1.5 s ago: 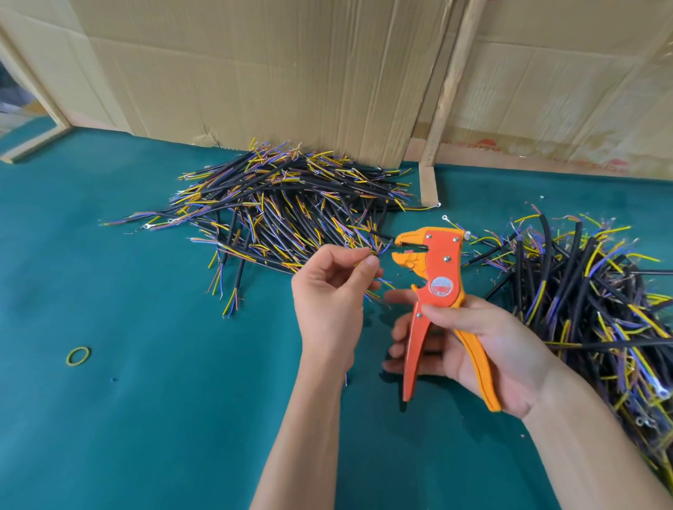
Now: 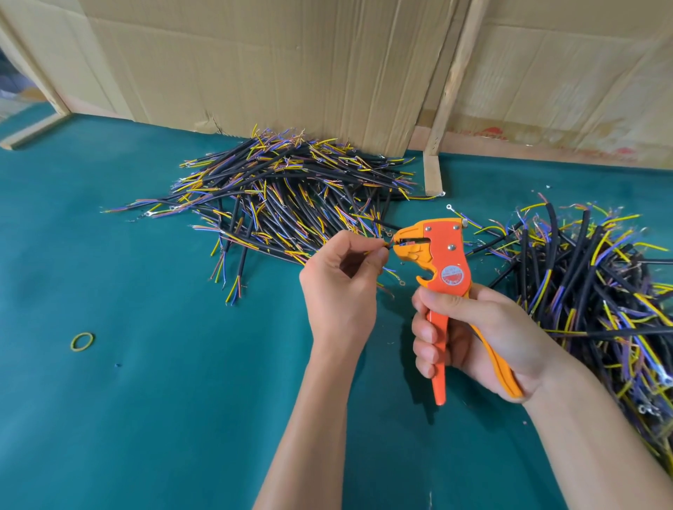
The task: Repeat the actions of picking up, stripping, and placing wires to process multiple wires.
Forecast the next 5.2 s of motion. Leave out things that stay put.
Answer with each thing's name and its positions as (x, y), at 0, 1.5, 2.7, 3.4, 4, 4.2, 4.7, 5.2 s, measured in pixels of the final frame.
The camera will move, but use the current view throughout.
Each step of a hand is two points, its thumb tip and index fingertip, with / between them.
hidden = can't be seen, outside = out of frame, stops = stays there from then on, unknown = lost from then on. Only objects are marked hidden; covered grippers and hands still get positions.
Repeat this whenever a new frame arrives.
orange wire stripper: (450, 279) (443, 277) (447, 286) (452, 280) (464, 276) (427, 256) (477, 268) (526, 263)
black cable with colored leads: (357, 265) (354, 265) (361, 274) (359, 271) (386, 291) hidden hidden hidden
left hand: (379, 254)/(383, 252) (371, 258)/(375, 252) (379, 275)/(386, 268) (384, 269)/(389, 258) (392, 229)/(382, 224) (522, 153)/(501, 149) (320, 218)/(314, 210) (308, 213)/(309, 211)
right hand: (415, 299)/(418, 313) (409, 316)/(402, 306) (418, 340)/(416, 324) (410, 305)/(445, 328) (433, 299)/(413, 287) (419, 300)/(402, 294) (442, 287)/(424, 271) (476, 276)/(478, 262)

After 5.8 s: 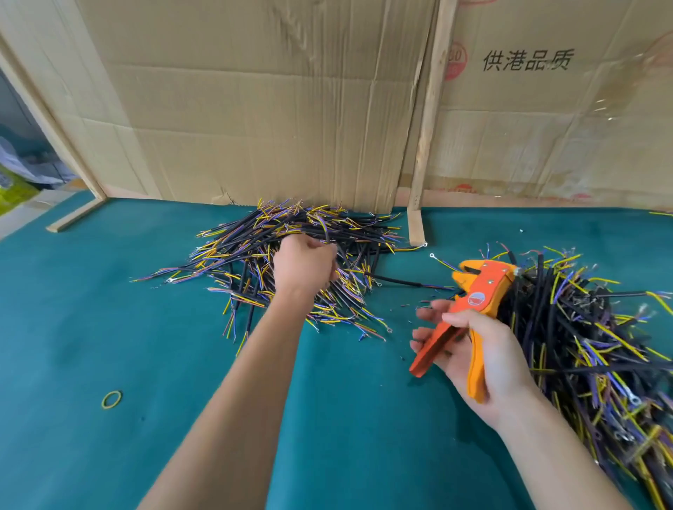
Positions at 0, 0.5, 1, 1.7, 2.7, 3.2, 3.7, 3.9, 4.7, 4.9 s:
orange wire stripper: (475, 302) (478, 293) (536, 279) (484, 293) (451, 307) (434, 316) (438, 317) (453, 313) (436, 322) (436, 321)
black cable with colored leads: (322, 245) (402, 321) (437, 305) (374, 294) (358, 363) (362, 372) (366, 376) (363, 375) (362, 381) (362, 382)
left hand: (328, 250)/(332, 261) (402, 338)/(398, 337) (403, 354)/(410, 347) (324, 300)/(329, 305) (361, 310)/(368, 304) (377, 318)/(382, 310) (373, 314)/(376, 315) (376, 315)/(379, 319) (383, 316)/(382, 325) (384, 314)/(381, 324)
right hand: (441, 320)/(431, 307) (447, 317)/(413, 288) (509, 296)/(455, 258) (462, 320)/(427, 279) (434, 352)/(404, 310) (410, 343)/(387, 314) (416, 347)/(388, 317) (427, 345)/(400, 314) (414, 351)/(384, 315) (413, 351)/(385, 315)

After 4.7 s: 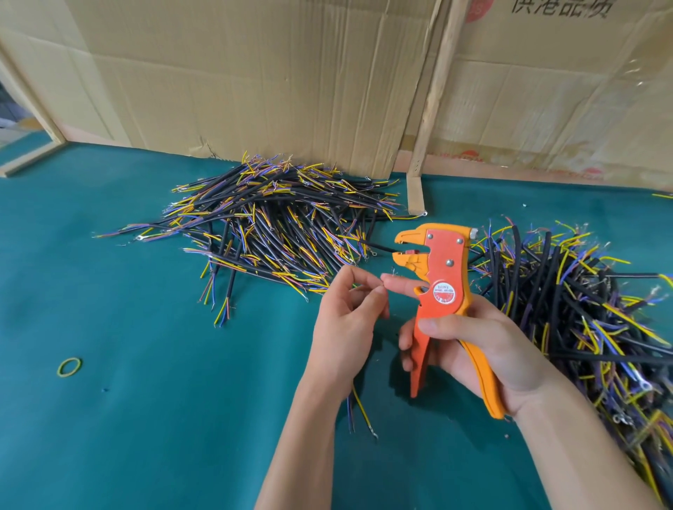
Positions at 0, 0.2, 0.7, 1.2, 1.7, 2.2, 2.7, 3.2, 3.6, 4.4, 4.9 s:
orange wire stripper: (443, 295) (443, 294) (448, 291) (432, 307) (434, 310) (434, 308) (434, 297) (443, 303) (419, 310) (428, 301) (441, 295)
black cable with colored leads: (353, 355) (354, 356) (352, 355) (344, 344) (344, 346) (345, 346) (347, 344) (347, 342) (348, 343) (353, 343) (357, 341)
left hand: (380, 287)/(379, 297) (381, 285)/(378, 295) (363, 282)/(359, 289) (359, 276)/(364, 286) (363, 280)/(369, 288) (363, 278)/(368, 287) (362, 280)/(369, 282) (346, 281)/(357, 281) (353, 285)/(364, 284) (360, 284)/(368, 284) (350, 269)/(359, 281)
right hand: (418, 327)/(383, 286) (415, 327)/(384, 286) (419, 318)/(385, 286) (416, 338)/(391, 315) (403, 342)/(387, 329) (398, 335)/(385, 328) (392, 317)/(386, 319) (413, 338)/(401, 323) (387, 350)/(382, 331) (386, 315)/(421, 348) (411, 312)/(395, 303)

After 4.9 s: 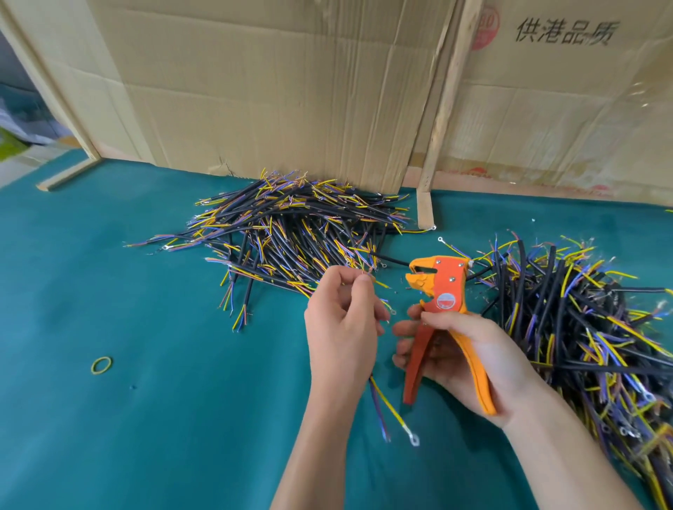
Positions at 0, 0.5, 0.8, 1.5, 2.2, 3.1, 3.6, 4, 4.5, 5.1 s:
orange wire stripper: (446, 305) (424, 309) (480, 294) (459, 287) (497, 274) (411, 306) (412, 304) (424, 309) (414, 322) (420, 317)
black cable with colored leads: hidden hidden hidden (390, 268) (425, 287) (375, 337) (372, 342) (352, 357) stops
left hand: (360, 279)/(368, 290) (409, 221)/(402, 228) (332, 250)/(314, 252) (386, 317)/(384, 331) (407, 341)/(409, 331) (367, 288)/(384, 301) (372, 301)/(370, 302) (352, 294)/(360, 295) (356, 298)/(365, 293) (357, 299)/(364, 295)
right hand: (417, 320)/(402, 312) (390, 342)/(382, 325) (445, 299)/(446, 288) (449, 306)/(410, 286) (488, 292)/(437, 261) (398, 333)/(366, 296) (396, 329)/(367, 294) (403, 312)/(381, 297) (385, 353)/(370, 334) (385, 344)/(379, 342)

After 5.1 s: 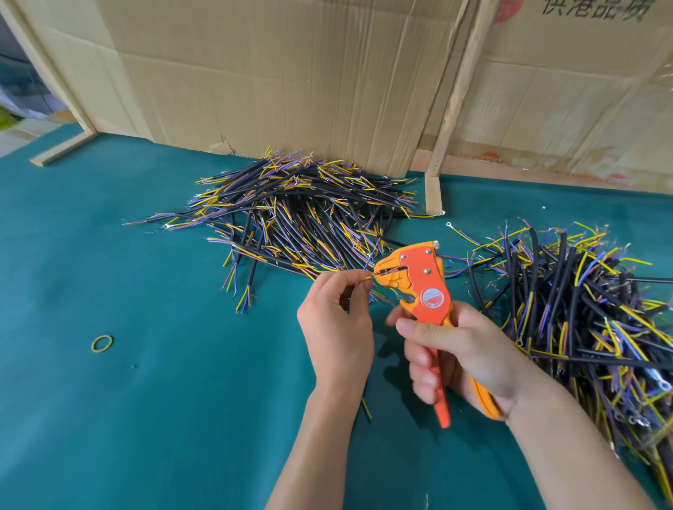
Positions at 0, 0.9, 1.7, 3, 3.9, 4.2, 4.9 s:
left hand: (365, 283)/(372, 279) (365, 284)/(373, 279) (363, 284)/(372, 278) (371, 284)/(374, 278) (365, 274)/(372, 290) stops
right hand: (395, 328)/(388, 326) (396, 333)/(398, 334) (395, 348)/(387, 334) (394, 321)/(407, 320) (414, 346)/(400, 325) (412, 336)/(404, 326) (402, 319)/(431, 333)

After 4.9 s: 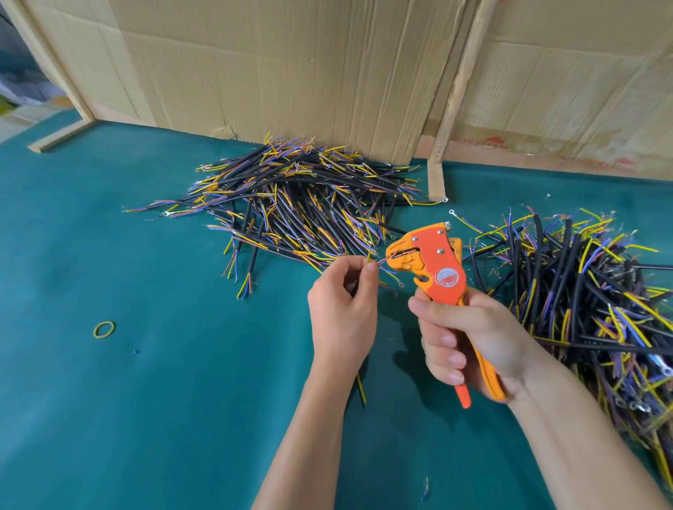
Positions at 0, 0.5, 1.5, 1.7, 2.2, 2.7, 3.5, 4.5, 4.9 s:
orange wire stripper: (447, 282) (443, 285) (439, 287) (437, 287) (435, 293) (439, 293) (438, 289) (486, 273) (502, 268)
left hand: (370, 262)/(373, 279) (361, 262)/(367, 278) (361, 261)/(362, 273) (356, 261)/(355, 270) (366, 266)/(373, 275) stops
right hand: (405, 306)/(433, 319) (418, 316)/(401, 305) (411, 312)/(396, 307) (411, 315)/(394, 308) (411, 343)/(398, 318) (406, 328)/(403, 319) (398, 318)/(403, 316) unknown

